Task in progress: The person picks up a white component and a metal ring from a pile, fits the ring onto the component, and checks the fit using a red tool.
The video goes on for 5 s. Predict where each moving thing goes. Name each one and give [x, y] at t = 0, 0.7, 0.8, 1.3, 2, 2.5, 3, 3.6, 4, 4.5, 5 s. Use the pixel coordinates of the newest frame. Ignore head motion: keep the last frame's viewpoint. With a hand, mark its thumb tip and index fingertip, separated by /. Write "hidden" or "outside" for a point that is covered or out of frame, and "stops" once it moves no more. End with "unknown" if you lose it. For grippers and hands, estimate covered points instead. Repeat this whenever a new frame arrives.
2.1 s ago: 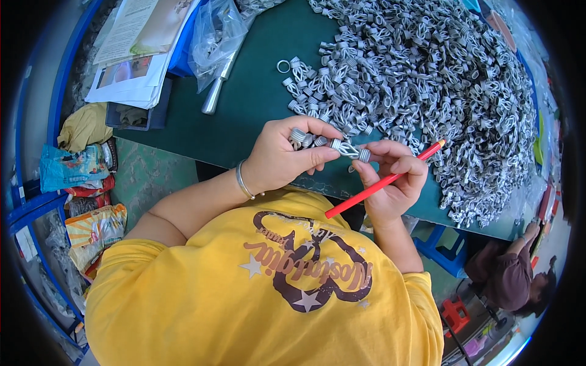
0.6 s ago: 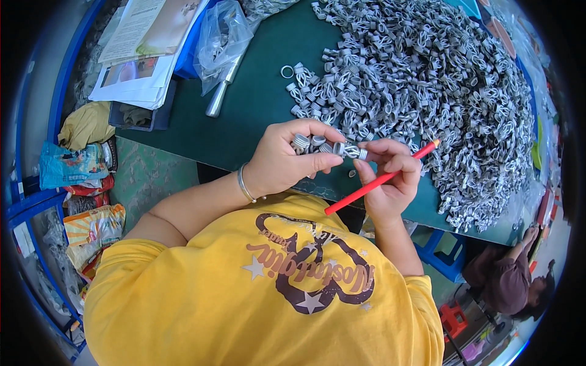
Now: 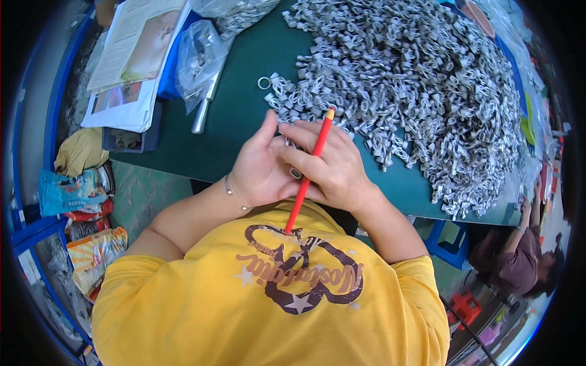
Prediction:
red pencil-shaped tool: [309, 171] [427, 244] [416, 246] [432, 261] [358, 167] [377, 183] [366, 183] [357, 170] [359, 177] [371, 182] [367, 168]
bunch of silver metal components: [292, 157] [428, 230] hidden hidden hidden hidden hidden hidden hidden hidden hidden
silver openwork metal component: hidden hidden hidden hidden [335, 150] [332, 158] [335, 165] [311, 162] [294, 161] [289, 158] [248, 118]
silver openwork metal component: hidden hidden hidden hidden hidden hidden hidden [322, 157] [330, 163] [334, 161] [278, 127]
left hand: [273, 112]/[327, 127] [338, 159]/[353, 156] [338, 155]/[354, 154] [290, 143]/[293, 126] [304, 166]/[304, 135] [318, 163]/[320, 147] [321, 174]/[324, 157] [303, 143]/[305, 143] [318, 170]/[319, 155] [319, 169]/[320, 153] [271, 118]/[279, 107]
right hand: [287, 180]/[289, 153] [423, 222]/[434, 219] [416, 228]/[425, 225] [438, 248]/[438, 231] [349, 161]/[355, 160] [350, 166]/[367, 164] [340, 173]/[363, 170] [342, 161]/[355, 163] [338, 172]/[354, 168] [342, 174]/[371, 173] [345, 165]/[357, 167]

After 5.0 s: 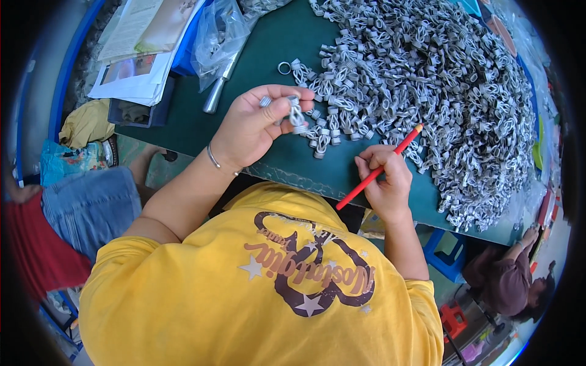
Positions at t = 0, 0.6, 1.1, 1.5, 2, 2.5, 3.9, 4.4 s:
red pencil-shaped tool: [381, 167] [369, 169] [385, 167] [384, 175] [374, 164] [536, 214] [354, 144] [376, 170]
silver openwork metal component: [266, 102] [294, 139] [296, 139] [295, 138] [295, 136] [279, 129] [294, 142] [289, 143]
silver openwork metal component: [296, 114] [296, 131] [295, 128] [296, 130] [296, 131] [280, 122] hidden [285, 133]
silver openwork metal component: [321, 144] [330, 141] [343, 142] [337, 148] [335, 147] hidden hidden hidden
silver openwork metal component: hidden hidden hidden hidden hidden hidden [324, 137] [334, 146]
left hand: [290, 104]/[299, 94] [316, 148]/[324, 124] [327, 151]/[330, 132] [322, 148]/[325, 136] [321, 147]/[327, 137] [303, 136]/[303, 126] [310, 146]/[313, 134] [319, 152]/[322, 131]
right hand: [358, 162]/[371, 166] [339, 156]/[359, 161] [348, 157]/[377, 160] [336, 166]/[376, 171] [331, 158]/[363, 160] [541, 202]/[539, 212] [346, 142]/[347, 140] [354, 148]/[369, 152]

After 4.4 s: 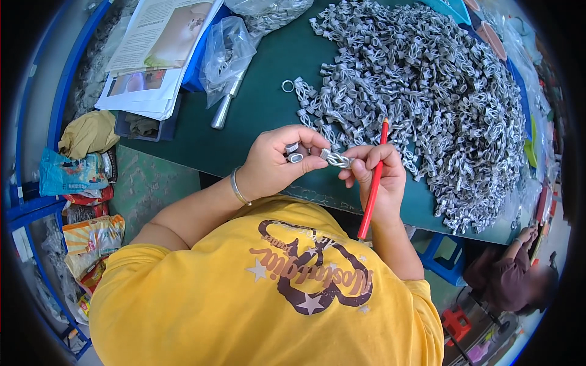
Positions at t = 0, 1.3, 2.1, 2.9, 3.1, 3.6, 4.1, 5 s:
red pencil-shaped tool: [375, 179] [336, 148] [353, 164] [373, 179] [376, 187] [357, 162] [372, 180] [384, 188]
silver openwork metal component: [336, 159] [291, 134] hidden hidden hidden hidden hidden hidden
silver openwork metal component: hidden hidden [322, 152] [334, 156] [333, 163] [298, 158] [298, 144] [298, 146]
left hand: [323, 165]/[325, 145] [309, 136]/[310, 125] [312, 157]/[316, 138] [320, 167]/[323, 147] [319, 166]/[323, 153] [291, 137]/[297, 138] [316, 155]/[319, 140] [318, 159]/[316, 145]
right hand: [355, 161]/[369, 164] [324, 146]/[333, 143] [331, 160]/[346, 160] [334, 168]/[367, 169] [328, 177]/[369, 182] [347, 159]/[353, 158] [340, 168]/[359, 174] [367, 171]/[377, 146]

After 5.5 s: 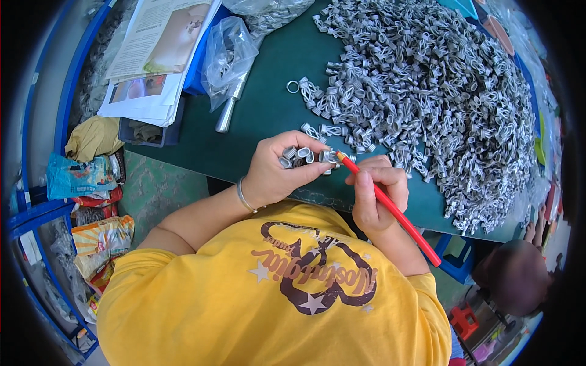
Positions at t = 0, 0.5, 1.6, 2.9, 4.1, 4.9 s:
red pencil-shaped tool: [392, 208] [417, 202] [381, 185] [314, 99] [362, 142] [362, 176]
silver openwork metal component: [305, 154] [302, 150] [308, 139] hidden hidden hidden
silver openwork metal component: [337, 157] [335, 154] [343, 144] hidden hidden hidden
left hand: [326, 167]/[324, 152] [324, 164]/[320, 150] [330, 153]/[331, 133] [294, 137]/[288, 135] [301, 143]/[299, 136] [323, 123]/[327, 120]
right hand: [357, 169]/[366, 174] [393, 170]/[399, 174] [348, 159]/[370, 150] [313, 91]/[310, 82] [361, 131]/[364, 119] [361, 168]/[368, 167]

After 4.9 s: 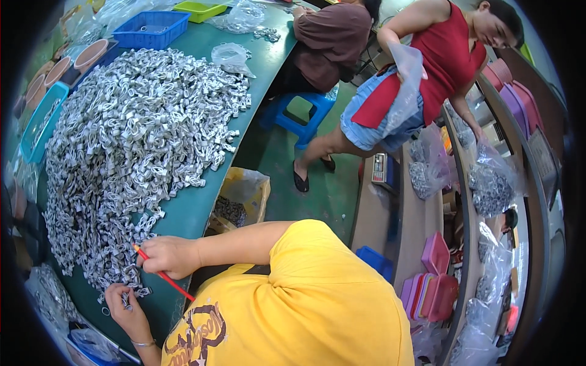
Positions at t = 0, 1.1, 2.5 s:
left hand: [130, 294]/[126, 293] [119, 279]/[116, 279] [127, 289]/[127, 289]
right hand: [158, 273]/[154, 270] [158, 281]/[150, 279] [147, 283]/[140, 276]

